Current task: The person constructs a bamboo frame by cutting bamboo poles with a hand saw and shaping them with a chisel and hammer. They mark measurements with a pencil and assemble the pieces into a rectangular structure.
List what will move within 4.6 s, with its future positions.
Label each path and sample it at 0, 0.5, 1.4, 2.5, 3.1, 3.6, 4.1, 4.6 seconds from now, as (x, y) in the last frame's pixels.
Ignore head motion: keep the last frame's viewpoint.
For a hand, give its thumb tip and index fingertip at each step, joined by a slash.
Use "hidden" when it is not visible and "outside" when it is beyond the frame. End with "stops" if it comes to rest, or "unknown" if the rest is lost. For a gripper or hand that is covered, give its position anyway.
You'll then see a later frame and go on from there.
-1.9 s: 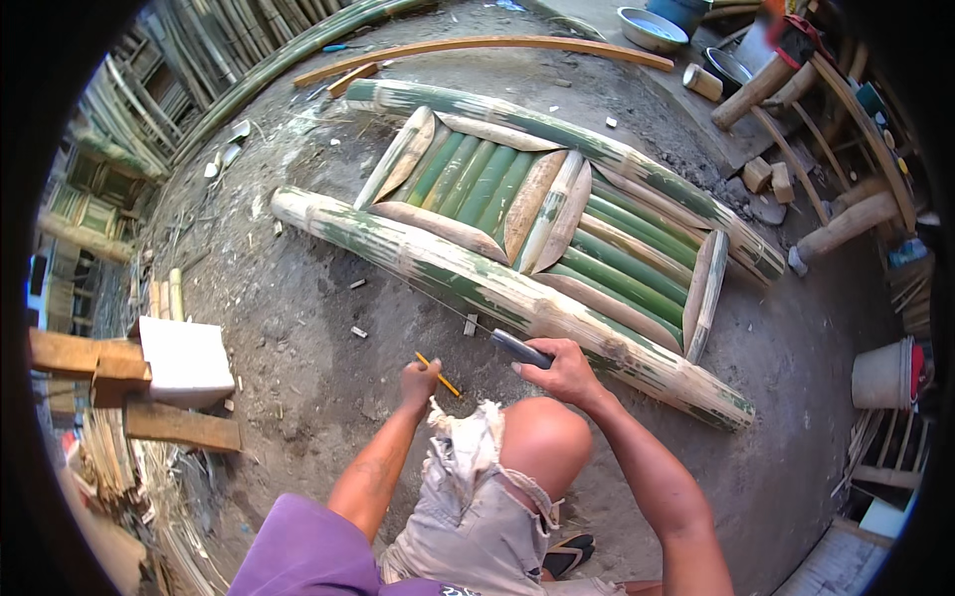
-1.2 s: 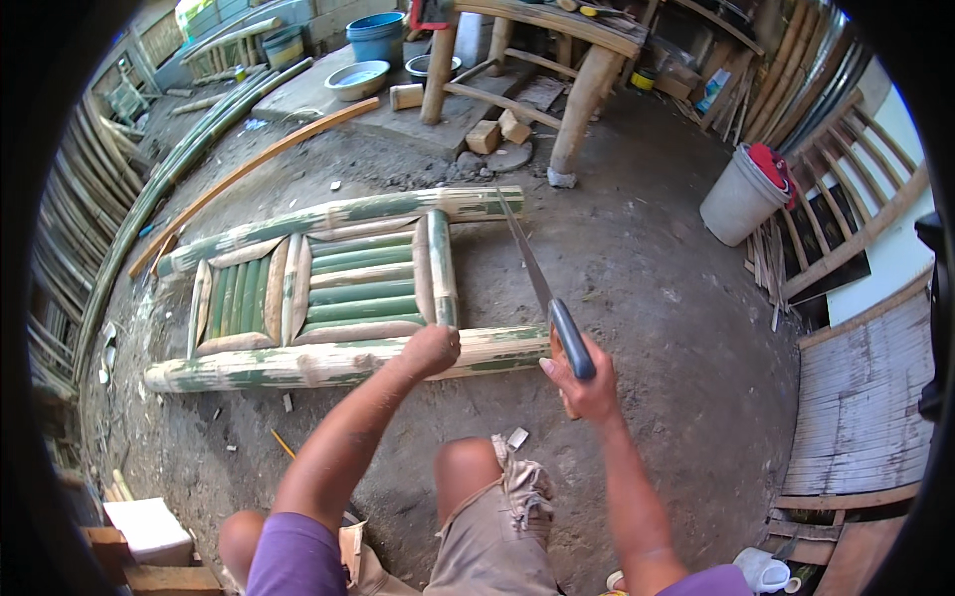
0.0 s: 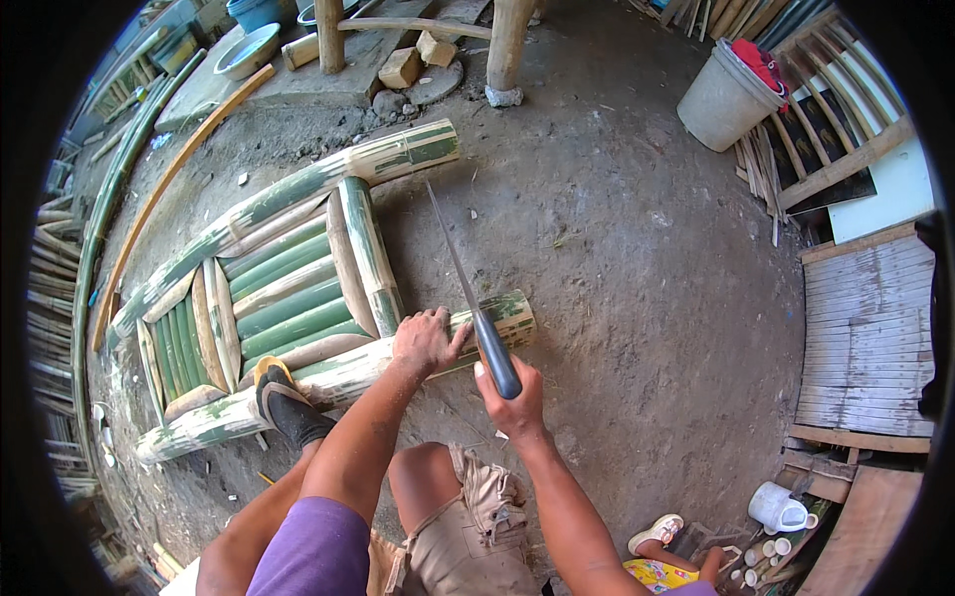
hand saw with dark handle: (472, 298) (475, 306) (475, 307) (481, 303) (483, 314) (483, 328) (483, 329) (489, 352)
green bamboo frame with slats: (242, 313) (242, 313) (242, 313) (241, 322) (228, 315) (223, 319) stops
left hand: (469, 326)/(438, 323) (467, 327)/(438, 325) (468, 328)/(438, 324) (398, 140)/(388, 150) (386, 101)/(363, 113) (380, 83)/(353, 101) stops
right hand: (483, 375)/(494, 390) (491, 395)/(499, 403) (485, 386)/(492, 396) (506, 408)/(517, 419) (502, 409)/(509, 417) (499, 416)/(506, 425) (500, 414)/(507, 421) (510, 440)/(518, 447)

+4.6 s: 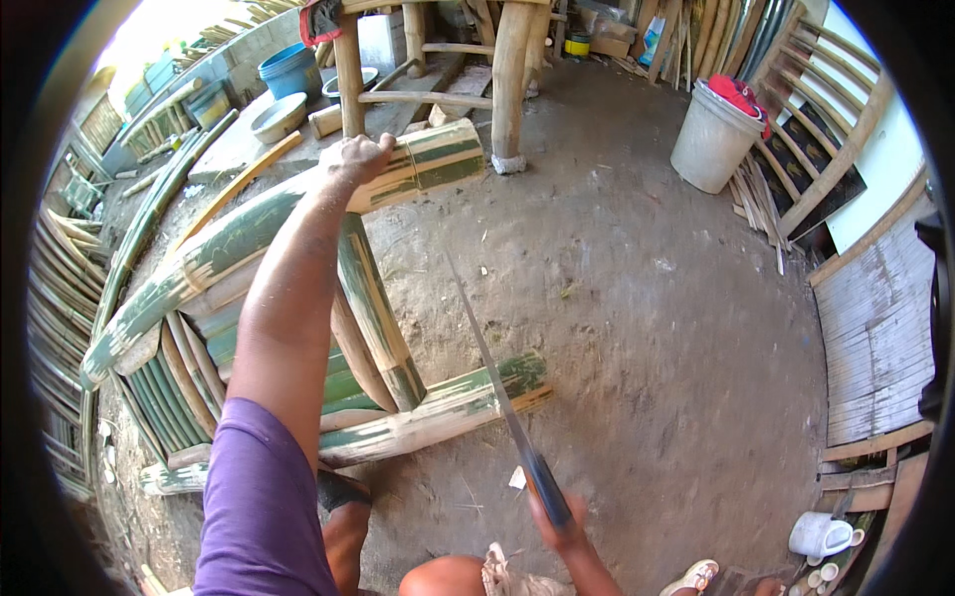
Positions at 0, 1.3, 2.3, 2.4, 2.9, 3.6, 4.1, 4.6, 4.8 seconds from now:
hand saw with dark handle: (503, 402) (523, 451) (479, 370) (477, 368) (535, 374) (582, 375) stops
green bamboo frame with slats: (224, 358) (221, 360) (204, 377) (199, 373) (230, 361) (231, 347) (254, 361) stops
left hand: (387, 136)/(365, 154) (384, 135)/(370, 150) (368, 124)/(346, 148) (372, 128)/(351, 147) (361, 136)/(354, 140) (382, 155)/(368, 169) (398, 205)/(384, 216) (259, 399)/(259, 401) (236, 489)/(236, 490)
right hand: (529, 496)/(537, 504) (539, 529)/(542, 530) (495, 462)/(504, 462) (490, 464)/(501, 465) (549, 475)/(551, 466) (526, 422)/(537, 401) (486, 366)/(494, 369) (338, 407)/(339, 403) (269, 467)/(270, 464)

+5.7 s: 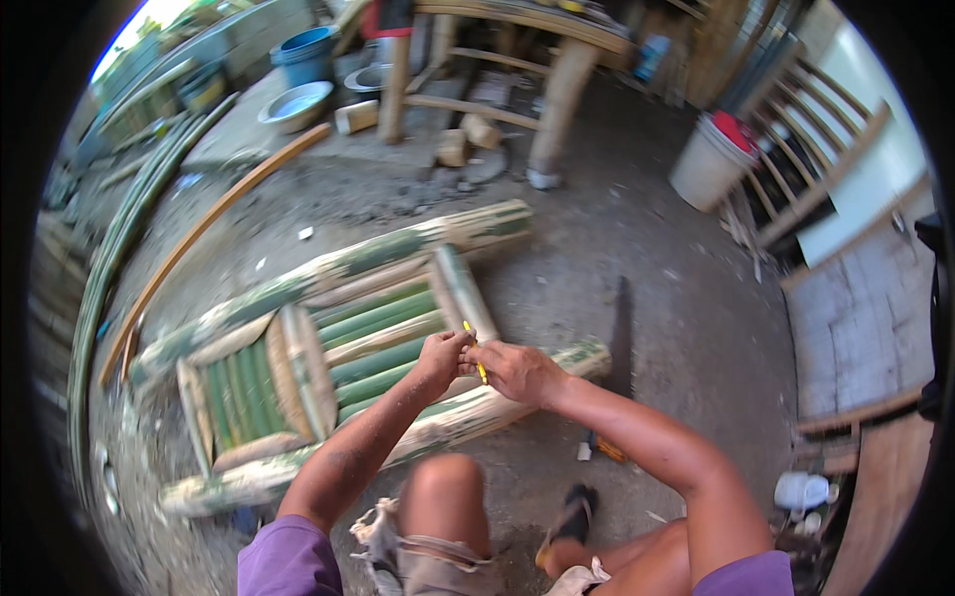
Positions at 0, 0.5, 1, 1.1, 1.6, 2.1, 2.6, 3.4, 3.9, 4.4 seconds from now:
yellow pencil: (476, 353) (602, 403) (582, 433) (581, 431) (587, 423) (581, 426) (571, 431) (549, 385) (311, 481) (318, 553)
left hand: (473, 334)/(477, 345) (579, 334)/(573, 341) (581, 328)/(581, 339) (582, 328)/(582, 339) (589, 328)/(588, 337) (590, 328)/(590, 337) (590, 327)/(590, 336) (545, 381)/(553, 361) (317, 477)/(320, 480) (304, 491)/(304, 489)
right hand: (484, 378)/(474, 356) (622, 382)/(622, 384) (599, 385)/(601, 380) (599, 385)/(599, 379) (599, 383)/(600, 378) (586, 388)/(588, 385) (570, 396)/(574, 391) (525, 377)/(534, 365) (375, 463)/(380, 455) (332, 472)/(335, 468)

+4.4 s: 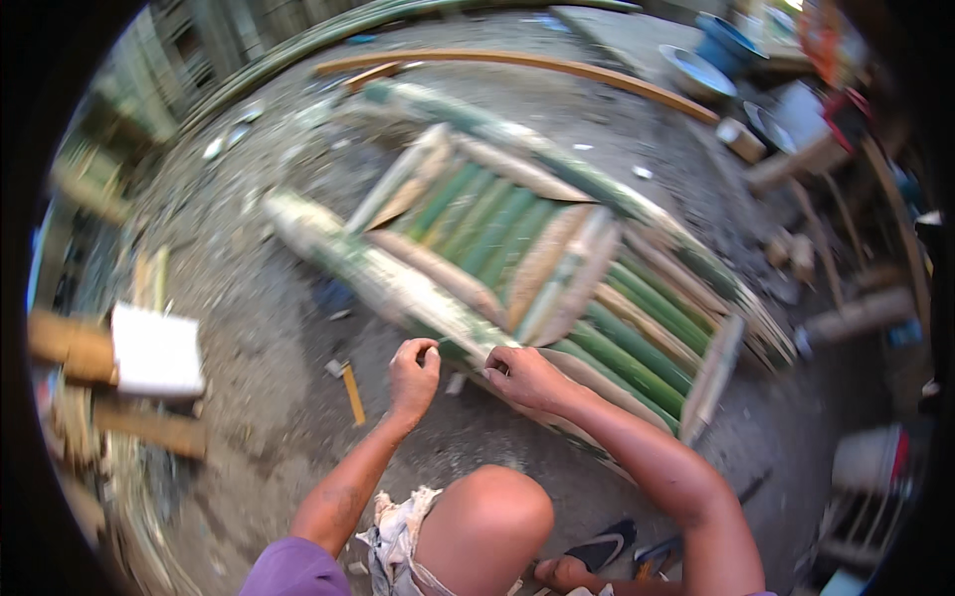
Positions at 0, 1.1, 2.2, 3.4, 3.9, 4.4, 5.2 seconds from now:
hand saw with dark handle: (657, 554) (747, 540) (766, 404) (737, 530) (684, 554) (706, 540) (680, 558)
green bamboo frame with slats: (564, 283) (564, 283) (528, 267) (592, 277) (573, 253) (569, 266) (585, 274)
left hand: (436, 350)/(435, 347) (699, 481)/(693, 455) (737, 283)/(713, 271) (814, 284)/(797, 265) (789, 256)/(777, 239) (791, 264)/(774, 247) (801, 273)/(784, 255)
right hand: (493, 372)/(495, 370) (686, 538)/(696, 539) (700, 442)/(716, 441) (669, 562)/(669, 561) (642, 594)/(640, 595) (655, 579)/(650, 581) outside

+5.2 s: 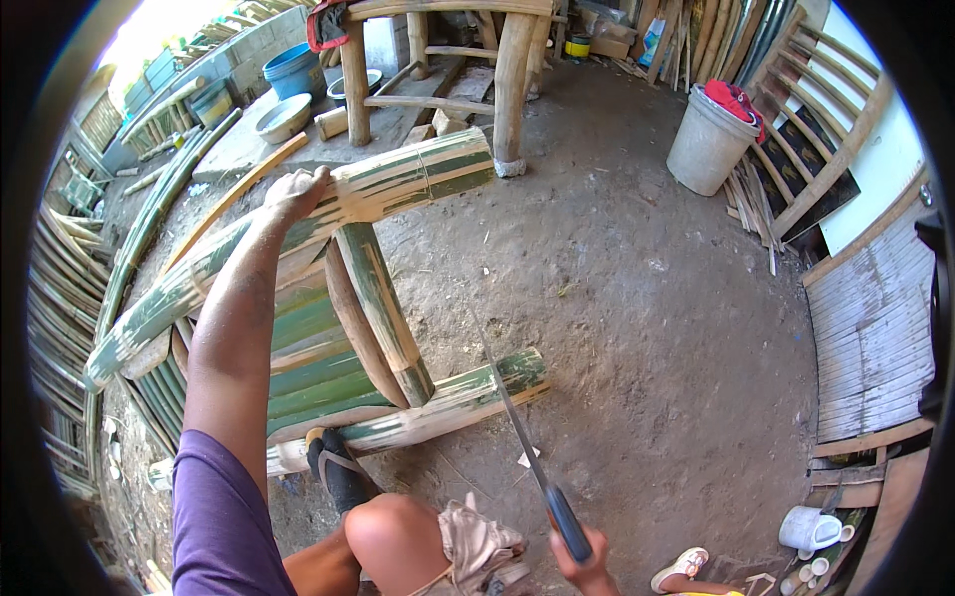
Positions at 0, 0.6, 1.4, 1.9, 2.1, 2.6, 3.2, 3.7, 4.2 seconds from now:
hand saw with dark handle: (525, 443) (514, 408) (522, 445) (530, 459) (490, 350) (495, 367) (515, 424) (523, 449) (529, 466)
right hand: (544, 515)/(549, 521) (539, 487)/(539, 486) (539, 529)/(543, 530) (547, 529)/(551, 533) (510, 448)/(519, 457) (515, 455)/(523, 465) (537, 519)/(543, 524) (541, 525)/(545, 530) (549, 546)/(554, 552)

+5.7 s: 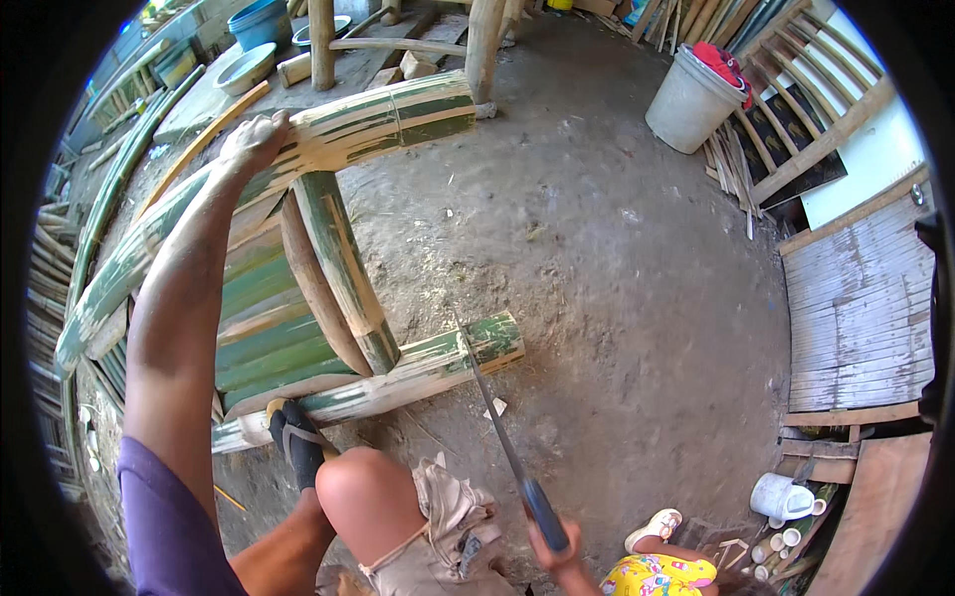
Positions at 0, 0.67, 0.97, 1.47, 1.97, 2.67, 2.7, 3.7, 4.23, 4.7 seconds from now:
hand saw with dark handle: (500, 429) (504, 320) (471, 238) (496, 195) (495, 152) (495, 152) (495, 152) (495, 152) hidden hidden
left hand: (280, 129)/(273, 129) (289, 126)/(283, 130) (312, 149)/(305, 153) (338, 190)/(325, 185) (272, 267)/(300, 284) unknown
right hand: (520, 507)/(526, 513) (511, 403)/(520, 412) (479, 318)/(490, 309) (513, 290)/(515, 271) (243, 244)/(260, 240) unknown

